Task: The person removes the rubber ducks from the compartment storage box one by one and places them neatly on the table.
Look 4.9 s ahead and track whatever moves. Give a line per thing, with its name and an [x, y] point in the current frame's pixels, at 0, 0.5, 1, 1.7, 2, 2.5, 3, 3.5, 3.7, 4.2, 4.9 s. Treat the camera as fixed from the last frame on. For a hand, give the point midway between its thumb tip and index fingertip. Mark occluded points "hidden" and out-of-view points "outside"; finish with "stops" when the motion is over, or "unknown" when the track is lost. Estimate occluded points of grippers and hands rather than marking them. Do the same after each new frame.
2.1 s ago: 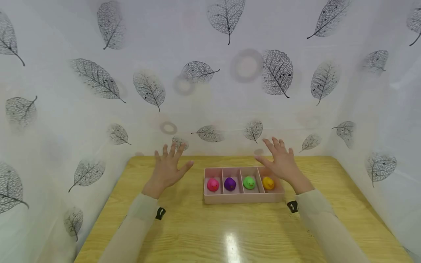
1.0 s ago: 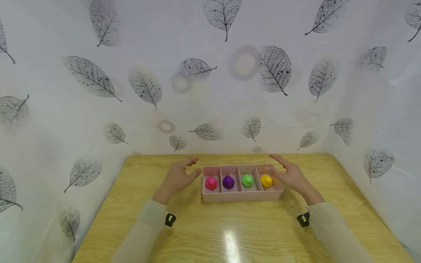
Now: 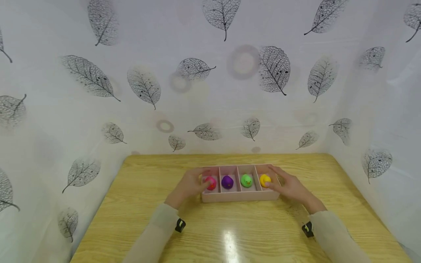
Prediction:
pink rubber duck: [210, 183] [210, 183] [210, 182] [210, 182] [211, 181] [212, 176] [203, 172] [191, 169] [187, 170] [182, 171] [175, 175]
left hand: [212, 177] [213, 179] [212, 181] [211, 185] [212, 183] [212, 179] [204, 174] [191, 172] [187, 171] [182, 171] [176, 175]

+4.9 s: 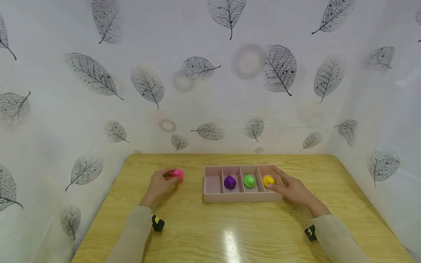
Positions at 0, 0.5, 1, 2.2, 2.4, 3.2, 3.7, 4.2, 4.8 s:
left hand: [178, 174] [182, 177] [181, 178] [179, 170] [186, 166] [213, 169] [222, 172] [228, 176] [232, 179]

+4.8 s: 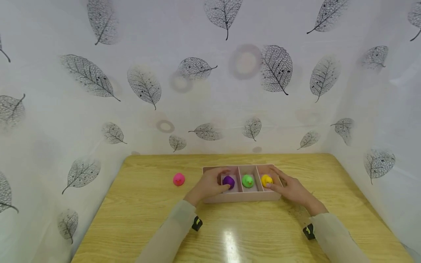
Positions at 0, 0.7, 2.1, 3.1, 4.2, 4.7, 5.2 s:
purple rubber duck: [228, 182] [229, 182] [230, 183] [230, 182] [220, 167] [210, 166] [202, 164]
left hand: [230, 179] [231, 181] [232, 184] [232, 184] [220, 169] [212, 166] [203, 164]

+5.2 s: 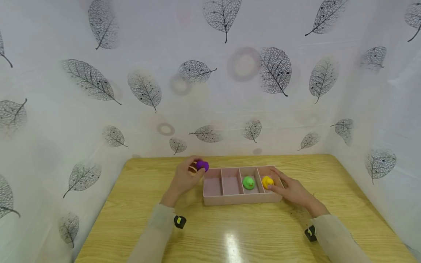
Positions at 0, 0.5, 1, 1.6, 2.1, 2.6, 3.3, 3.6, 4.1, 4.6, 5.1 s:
purple rubber duck: [203, 166] [190, 170] [180, 170] [169, 172] [166, 175] [165, 178] [165, 181] stops
left hand: [204, 166] [191, 170] [180, 170] [170, 172] [166, 174] [165, 177] [164, 180] [164, 180] [164, 182] [165, 181] [171, 171]

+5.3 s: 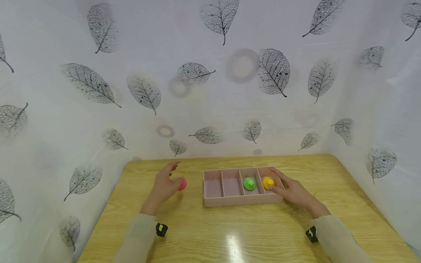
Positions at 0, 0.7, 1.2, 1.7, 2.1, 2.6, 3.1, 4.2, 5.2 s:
left hand: [180, 171] [207, 169] [222, 171] [233, 174] [240, 175] [246, 178] [251, 180] [253, 183] [253, 184]

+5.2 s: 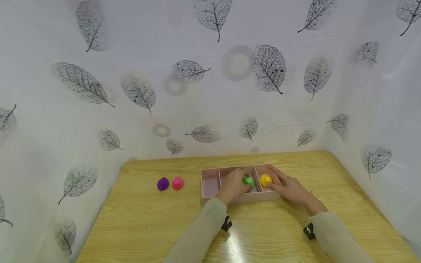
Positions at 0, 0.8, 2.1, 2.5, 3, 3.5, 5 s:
green rubber duck: [248, 181] [248, 177] [229, 162] [219, 160] [209, 161] [196, 162] [160, 168]
left hand: [251, 182] [250, 178] [231, 161] [221, 160] [211, 161] [198, 163] [159, 168]

